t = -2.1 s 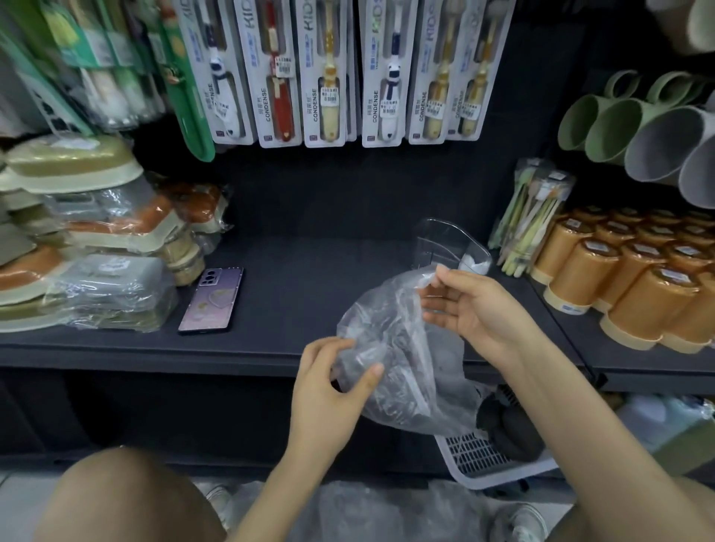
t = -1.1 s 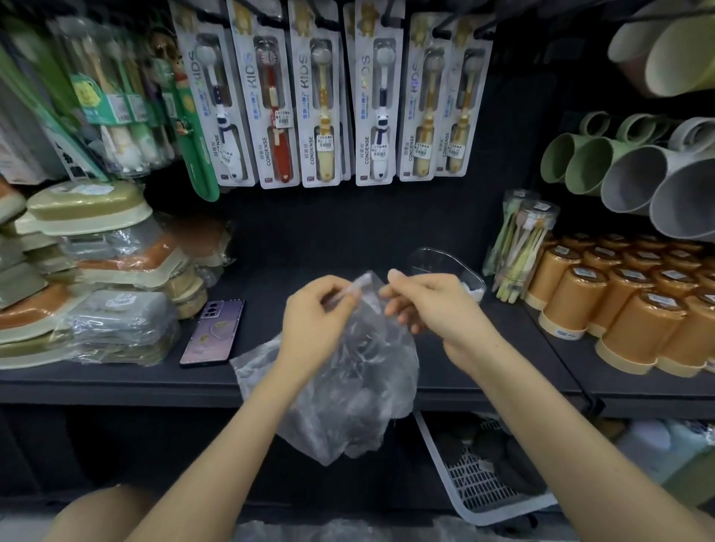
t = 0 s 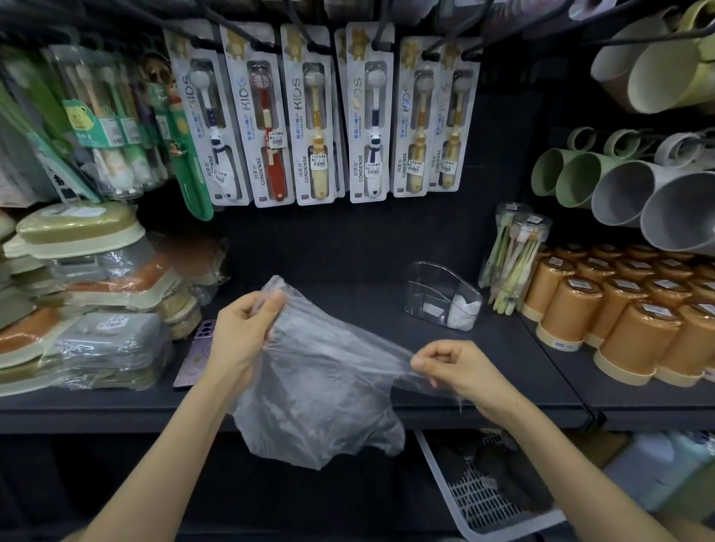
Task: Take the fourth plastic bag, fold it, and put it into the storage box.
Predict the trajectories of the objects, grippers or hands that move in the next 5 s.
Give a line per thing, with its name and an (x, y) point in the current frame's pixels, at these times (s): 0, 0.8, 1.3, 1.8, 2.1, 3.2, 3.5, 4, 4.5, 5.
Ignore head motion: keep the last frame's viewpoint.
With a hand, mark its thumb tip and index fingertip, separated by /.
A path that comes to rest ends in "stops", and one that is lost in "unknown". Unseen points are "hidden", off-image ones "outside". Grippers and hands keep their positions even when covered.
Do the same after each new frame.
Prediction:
clear plastic bag: (324, 382) (329, 336) (342, 338) (344, 341) (349, 347) (350, 356) (342, 361) (350, 378) (359, 378) (358, 369)
left hand: (282, 287)/(267, 321) (267, 277)/(288, 310) (298, 351)/(299, 363) (269, 370)/(273, 374) (266, 375)/(265, 368) (314, 370)/(304, 344) (293, 332)/(291, 329) (302, 311)/(298, 319) (335, 319)/(333, 314) (331, 309)/(328, 298)
right hand: (405, 358)/(409, 368) (382, 370)/(387, 361) (389, 376)/(395, 376) (441, 366)/(442, 369) (453, 357)/(452, 376) (368, 395)/(366, 376) (387, 311)/(389, 312) (389, 316)/(389, 320) (396, 314)/(394, 320) (376, 299)/(378, 294)

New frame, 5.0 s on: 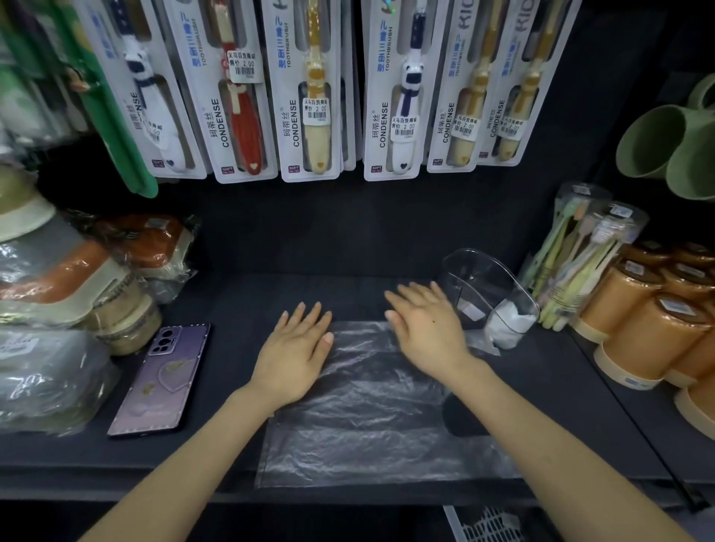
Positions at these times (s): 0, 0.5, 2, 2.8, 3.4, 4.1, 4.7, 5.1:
clear plastic bag: (363, 405) (368, 400) (365, 459) (372, 416) (386, 416) (383, 420) stops
left hand: (331, 326)/(326, 302) (331, 355)/(317, 316) (238, 441)/(293, 451) (293, 404)/(291, 400) (319, 430)/(320, 364) (338, 434)/(323, 365) (338, 434)/(322, 366) (340, 422)/(314, 359)
right hand: (391, 310)/(392, 300) (422, 333)/(430, 313) (390, 447)/(388, 453) (373, 385)/(374, 392) (378, 384)/(380, 390) unknown

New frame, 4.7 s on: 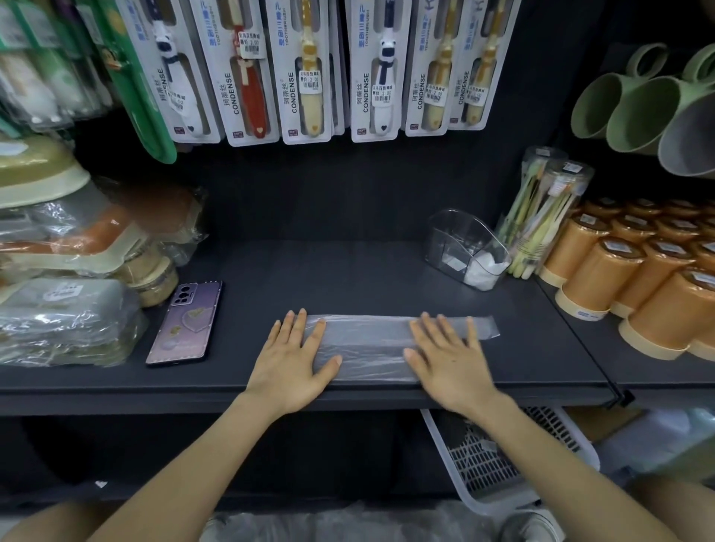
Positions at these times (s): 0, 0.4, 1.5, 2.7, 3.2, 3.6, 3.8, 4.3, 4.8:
clear plastic bag: (371, 349) (370, 344) (363, 341) (382, 339) (395, 341) (381, 340) (389, 340) (395, 353) (353, 327)
left hand: (337, 356)/(322, 311) (339, 351)/(315, 303) (309, 327)/(310, 339) (350, 344)/(339, 306) (355, 342)/(340, 306) (353, 342)/(339, 307) (352, 346)/(339, 307) (384, 347)/(379, 339) (417, 363)/(404, 340)
right hand: (414, 351)/(409, 313) (392, 376)/(394, 367) (385, 322)/(389, 334) (402, 302)/(401, 300) (452, 342)/(443, 314) (407, 349)/(397, 318) (439, 318)/(444, 308) (461, 355)/(468, 362) (429, 308)/(431, 306)

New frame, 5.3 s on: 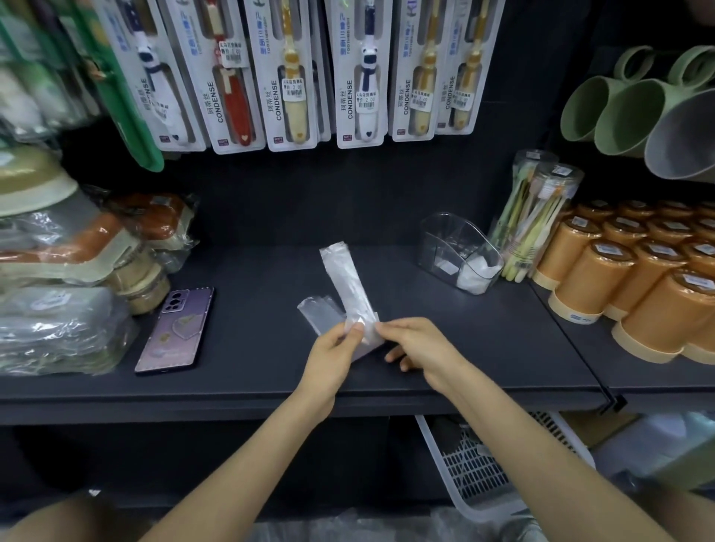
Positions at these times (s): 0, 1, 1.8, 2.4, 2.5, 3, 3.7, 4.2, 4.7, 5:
clear plastic bag: (349, 307) (359, 339) (373, 347) (389, 355) (389, 355) (383, 353) (394, 358) (391, 355) (388, 352) (380, 347)
left hand: (362, 322)/(369, 344) (332, 278)/(340, 293) (338, 318)/(339, 296) (373, 352)/(376, 318) (374, 354)/(377, 318) (374, 340)/(370, 314) (366, 346)/(373, 313) (363, 343)/(372, 314) (372, 352)/(365, 312) (362, 339)/(365, 306)
right hand: (373, 326)/(369, 332) (391, 347)/(395, 354) (393, 361)/(404, 348) (397, 361)/(402, 345) (398, 362)/(401, 344) (404, 356)/(405, 351) (436, 373)/(429, 330) (425, 374)/(422, 333) (428, 350)/(424, 355) (419, 328)/(423, 333)

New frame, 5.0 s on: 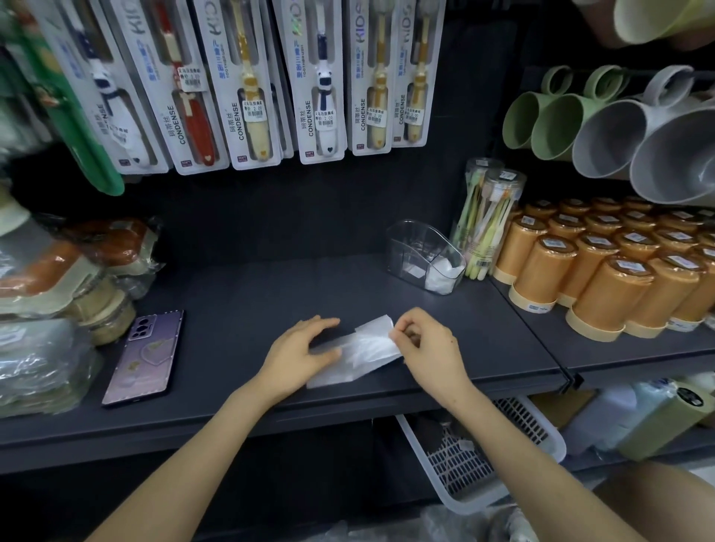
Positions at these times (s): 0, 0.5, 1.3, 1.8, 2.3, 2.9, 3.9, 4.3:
clear plastic bag: (357, 352) (355, 339) (360, 335) (373, 352) (364, 348) (386, 305) (447, 270) (430, 290)
clear plastic storage box: (425, 257) (425, 257) (425, 257) (425, 257) (425, 257) (425, 257) (424, 258) (408, 269)
left hand: (339, 346)/(340, 315) (355, 342)/(359, 334) (351, 334)/(356, 330) (339, 320)/(362, 324) (360, 344)/(367, 327) (386, 325)/(380, 309) (411, 260)/(390, 238) (394, 282)/(373, 249)
right hand: (392, 331)/(397, 335) (382, 284)/(382, 268) (366, 328)/(364, 331) (382, 327)/(380, 323) (395, 320)/(376, 303) (403, 299)/(399, 295) (458, 276)/(468, 285) (449, 307)/(454, 304)

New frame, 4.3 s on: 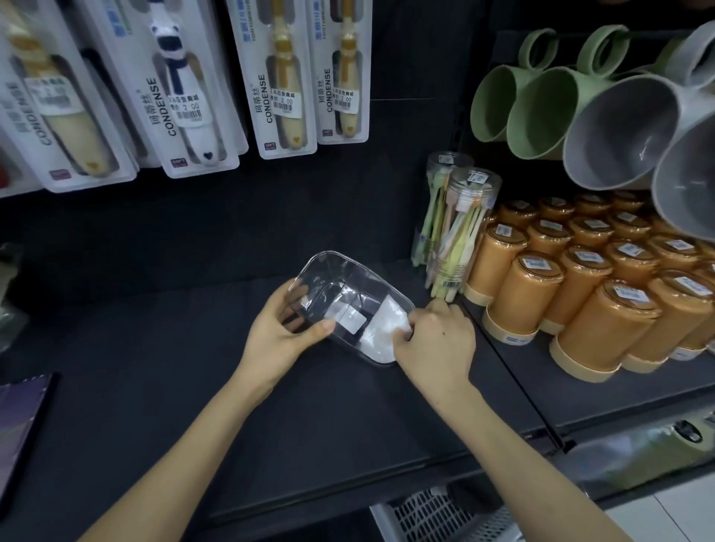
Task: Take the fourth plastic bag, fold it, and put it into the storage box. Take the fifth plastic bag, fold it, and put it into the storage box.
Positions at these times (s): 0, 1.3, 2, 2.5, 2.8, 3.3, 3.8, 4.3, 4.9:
clear plastic bag: (383, 329) (380, 348) (382, 351) (382, 344) (389, 317) stops
clear plastic storage box: (352, 306) (344, 323) (343, 323) (349, 319) (359, 301) (365, 283) stops
left hand: (335, 324)/(309, 277) (327, 339)/(304, 289) (335, 340)/(304, 285) (335, 330)/(306, 283) (339, 302)/(314, 276) (292, 350)/(274, 321) (156, 524)/(155, 478) (175, 524)/(185, 499) outside
right hand: (410, 344)/(415, 343) (374, 368)/(393, 340) (366, 353)/(382, 331) (372, 352)/(385, 325) (399, 355)/(419, 337) (390, 439)/(399, 420) outside outside (279, 373)/(272, 381)

